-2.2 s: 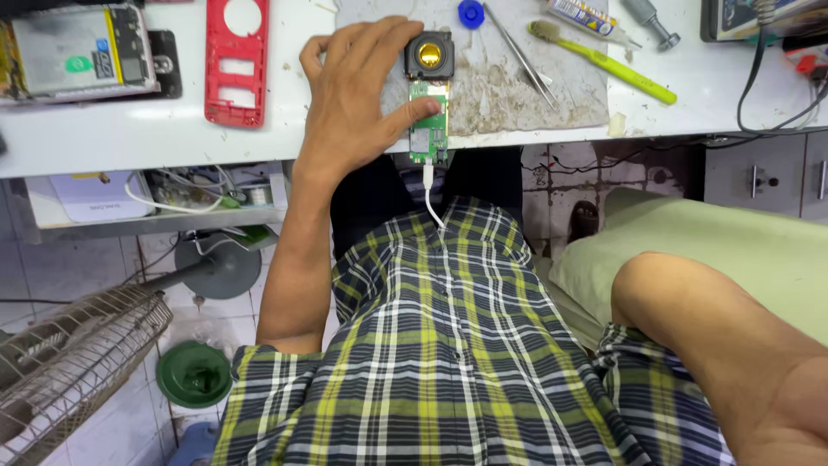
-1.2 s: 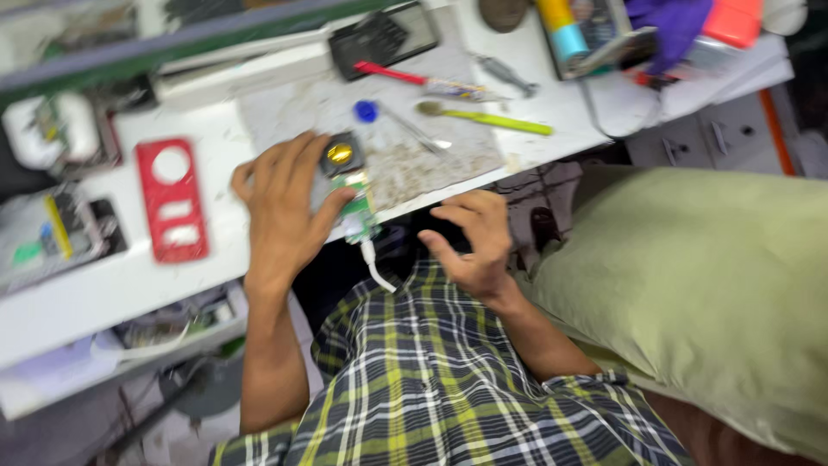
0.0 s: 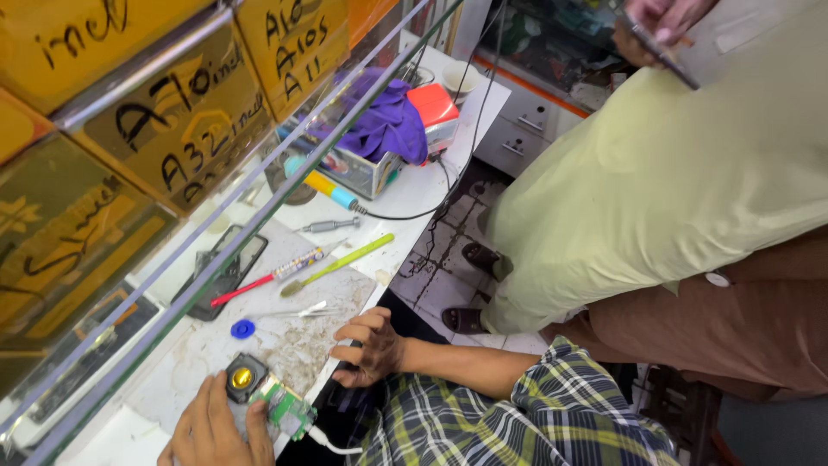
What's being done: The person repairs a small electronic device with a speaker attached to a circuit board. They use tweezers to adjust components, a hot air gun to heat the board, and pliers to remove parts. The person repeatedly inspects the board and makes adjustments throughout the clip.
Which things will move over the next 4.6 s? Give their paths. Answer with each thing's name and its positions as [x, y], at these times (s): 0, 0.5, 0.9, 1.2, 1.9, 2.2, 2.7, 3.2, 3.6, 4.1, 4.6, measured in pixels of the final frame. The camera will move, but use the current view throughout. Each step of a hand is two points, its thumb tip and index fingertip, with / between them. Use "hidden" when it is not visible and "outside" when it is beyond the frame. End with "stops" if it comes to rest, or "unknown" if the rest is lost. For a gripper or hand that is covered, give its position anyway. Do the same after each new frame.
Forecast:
green circuit board with speaker: [269, 392] [278, 389] [300, 373] [285, 379] [290, 378] [312, 380] [317, 380] [326, 383] [317, 393] [300, 395] [288, 403]
short white USB cable: [333, 447] [333, 447] [336, 449] [334, 442] [321, 453] [334, 465] outside [339, 465] [342, 462] [345, 457] [330, 465]
left hand: [262, 396]/[217, 371] [265, 399]/[232, 379] [247, 414]/[219, 402] [266, 425]/[235, 409] [257, 393]/[181, 392] [263, 419]/[167, 421] [261, 433]/[163, 446] [267, 445]/outside [276, 434]/[166, 460] [274, 431]/[161, 464] [263, 425]/[152, 459]
right hand: [324, 381]/[325, 351] [364, 398]/[359, 396] [356, 395]/[355, 411] [350, 385]/[348, 402] [362, 388]/[348, 376] [394, 389]/[377, 358] [402, 386]/[382, 358] [410, 391]/[391, 365] [399, 386]/[384, 364] [380, 375]/[360, 362] [364, 379]/[343, 374]

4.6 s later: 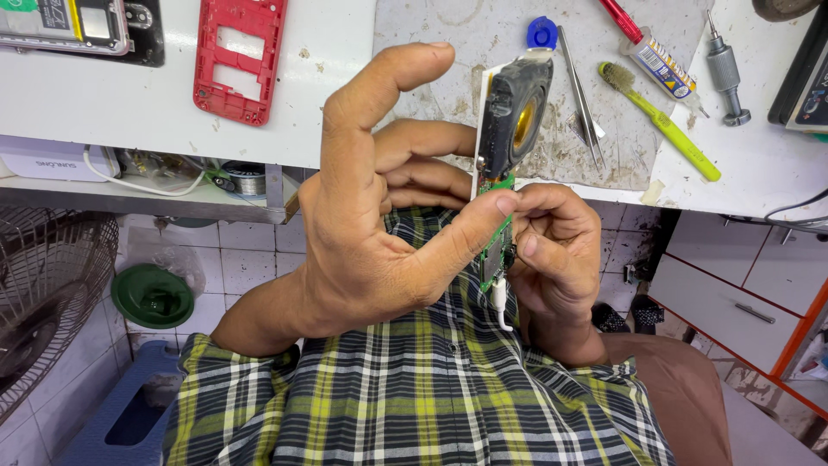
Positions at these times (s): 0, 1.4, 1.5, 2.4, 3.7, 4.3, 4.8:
green circuit board with speaker: [502, 179] [372, 252] [373, 249] [444, 139] [448, 132] [449, 127] [444, 123]
short white USB cable: [501, 306] [476, 294] [475, 292] [521, 229] [517, 198] [519, 192] [516, 187]
left hand: [507, 192]/[423, 61] [320, 225]/[335, 219] [321, 217]/[341, 209] [455, 159]/[406, 68] [455, 138]/[411, 77] [454, 129]/[410, 67] [451, 125]/[404, 62]
right hand: [534, 239]/[521, 203] [471, 297]/[498, 272] [469, 295]/[497, 270] [513, 227]/[527, 197] [518, 205]/[525, 183] [520, 198]/[527, 174] [516, 195]/[522, 173]

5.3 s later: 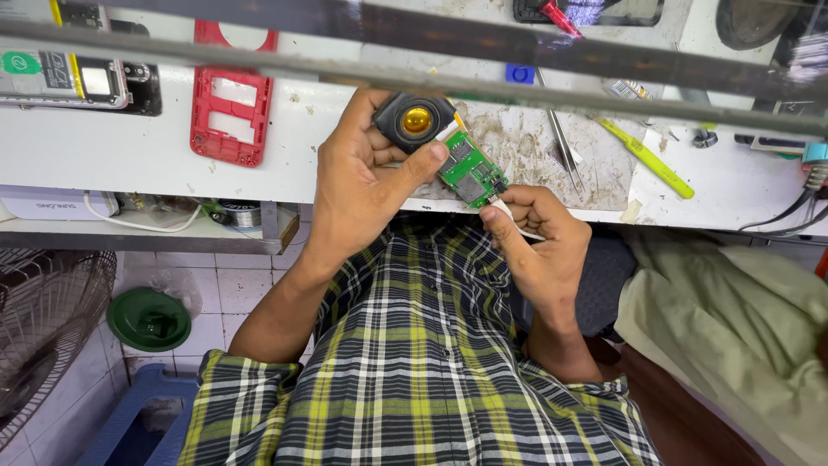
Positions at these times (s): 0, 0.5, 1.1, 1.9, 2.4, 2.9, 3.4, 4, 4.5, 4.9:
green circuit board with speaker: [446, 148] [444, 156] [450, 171] [441, 156] stops
short white USB cable: [516, 227] [500, 243] [491, 247] [473, 223] stops
left hand: [442, 146]/[421, 100] [445, 137]/[413, 85] [440, 173]/[472, 143] [440, 213]/[480, 188] [433, 209]/[478, 186] [425, 206]/[478, 184] [427, 203]/[475, 185] [428, 204]/[475, 187] [425, 208]/[478, 188] [439, 206]/[478, 189]
right hand: [489, 211]/[497, 197] [476, 223]/[490, 220] [473, 222]/[483, 224] [474, 231]/[464, 229] [477, 230]/[466, 226] [475, 231]/[467, 228] [479, 230]/[468, 228] [474, 228]/[464, 224] [472, 221]/[456, 230] [472, 225]/[453, 230]

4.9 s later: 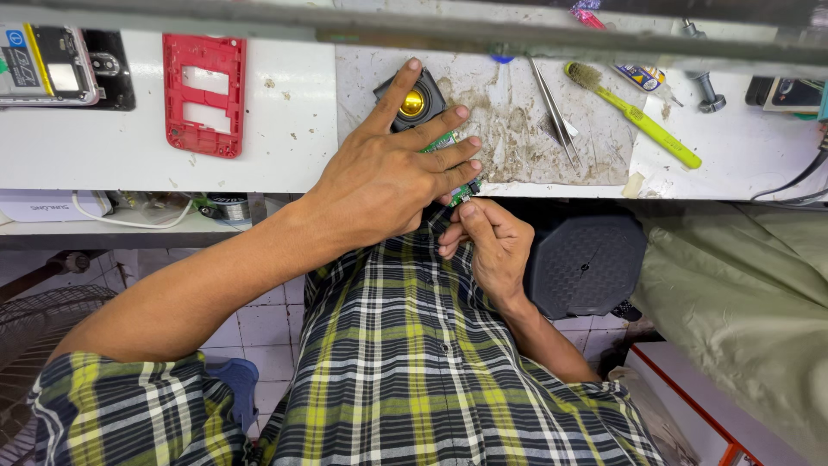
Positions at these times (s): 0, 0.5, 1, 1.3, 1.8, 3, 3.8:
left hand: [432, 190]/[472, 169] [432, 185]/[469, 167] [438, 186]/[471, 169] [443, 187]/[474, 168] stops
right hand: [468, 207]/[449, 213] [469, 209]/[448, 206] [470, 205]/[450, 211] [474, 206]/[457, 216] [477, 204]/[460, 216] [480, 206]/[462, 213] [484, 205]/[467, 214]

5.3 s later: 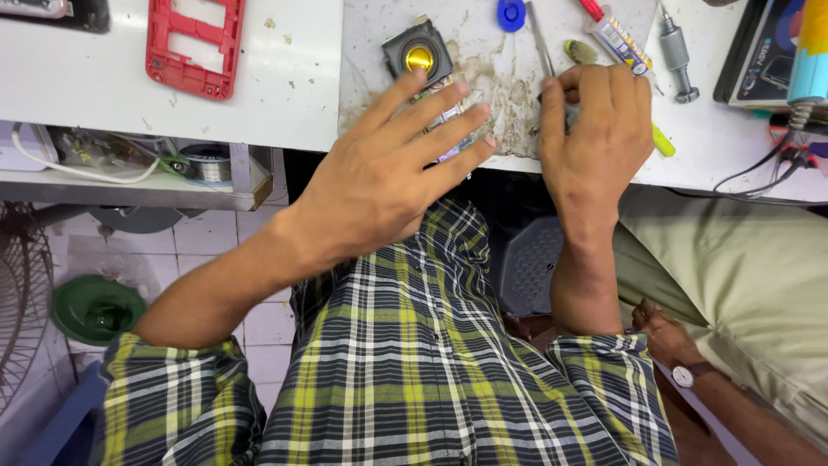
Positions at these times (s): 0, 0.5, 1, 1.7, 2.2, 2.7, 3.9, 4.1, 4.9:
green circuit board with speaker: [437, 101] [462, 100] [476, 96] [484, 97] [483, 93] [476, 89] stops
metal tweezers: [545, 57] [610, 168] [589, 188] [590, 207] [558, 221] [567, 205] [546, 222] [568, 208] [559, 198]
left hand: [441, 182]/[477, 151] [474, 199]/[487, 184] [488, 196]/[501, 188] [489, 194]/[502, 183] [488, 190]/[502, 182] [485, 183]/[489, 182] stops
right hand: [551, 86]/[568, 90] [551, 164]/[583, 156] [530, 185]/[580, 166] [533, 186]/[579, 185] [523, 182]/[544, 193] [525, 161]/[540, 180] [487, 200]/[538, 191] [520, 164]/[548, 189] [507, 172]/[541, 181]

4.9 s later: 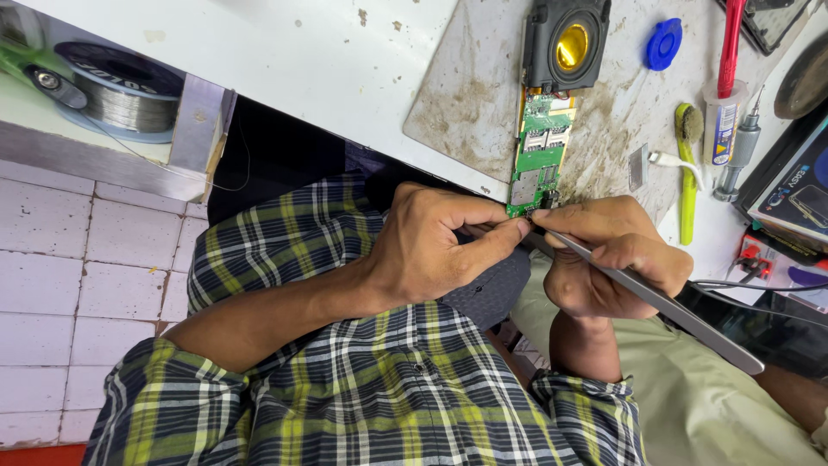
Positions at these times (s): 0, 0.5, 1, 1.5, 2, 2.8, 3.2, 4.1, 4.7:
green circuit board with speaker: [550, 109] [554, 110] [551, 109] [545, 109] [540, 109] [524, 109] [560, 118] [564, 142] [500, 20]
metal tweezers: [647, 294] [641, 301] [640, 299] [658, 228] [579, 270] [624, 255] [606, 141] stops
left hand: [520, 229]/[516, 232] [523, 229]/[513, 236] [518, 226]/[513, 230] [517, 227]/[508, 232] [479, 238]/[489, 212] [493, 223]/[526, 165] [487, 184]/[551, 141] [528, 119]/[522, 55] [489, 45]/outside
right hand: [567, 232]/[602, 255] [556, 250]/[599, 256] [569, 223]/[594, 265] [560, 212]/[589, 211] [525, 237]/[545, 235] [601, 230]/[623, 225] [567, 174]/[634, 155] [536, 230]/[635, 204] outside

